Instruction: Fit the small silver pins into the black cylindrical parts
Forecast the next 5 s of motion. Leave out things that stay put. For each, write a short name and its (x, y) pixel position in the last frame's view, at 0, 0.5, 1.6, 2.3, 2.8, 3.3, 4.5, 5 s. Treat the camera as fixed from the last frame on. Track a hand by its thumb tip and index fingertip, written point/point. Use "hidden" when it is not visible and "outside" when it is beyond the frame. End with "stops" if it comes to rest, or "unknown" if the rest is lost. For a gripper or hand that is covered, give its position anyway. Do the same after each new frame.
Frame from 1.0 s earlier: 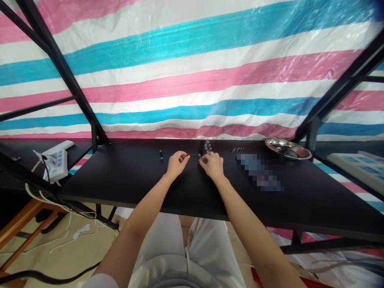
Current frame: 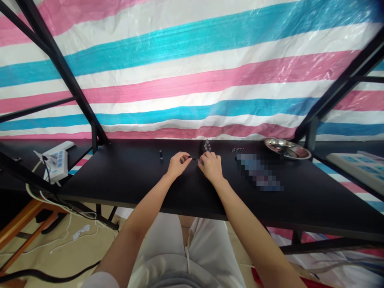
black cylindrical part: (188, 158) (192, 161) (166, 153) stops
left hand: (191, 159)/(190, 157) (193, 163)/(191, 161) (165, 150)/(167, 148) (164, 153)/(164, 151) (164, 153)/(165, 151) (177, 150)/(179, 144) (187, 159)/(187, 158) (182, 155)/(181, 153)
right hand: (200, 161)/(200, 162) (197, 162)/(198, 163) (191, 162)/(191, 161) (192, 162)/(192, 163) (199, 159)/(198, 159) (207, 160)/(206, 160) (202, 160)/(205, 155) (201, 157)/(198, 157)

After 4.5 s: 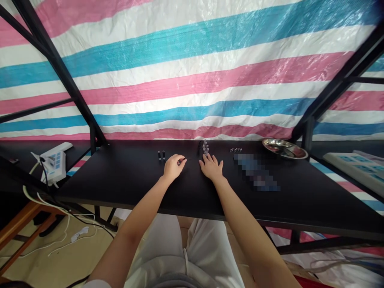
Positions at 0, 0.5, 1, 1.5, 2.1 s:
black cylindrical part: (181, 161) (176, 156) (177, 155) (183, 159) (173, 152)
small silver pin: hidden (197, 151) (194, 153) (191, 159) hidden
left hand: (185, 160)/(185, 159) (180, 156)/(179, 154) (181, 155)/(181, 154) (188, 160)/(187, 158) (172, 151)/(172, 151)
right hand: (201, 161)/(203, 155) (199, 158)/(196, 157) (201, 153)/(200, 153) (196, 157)/(195, 156) (197, 160)/(194, 156)

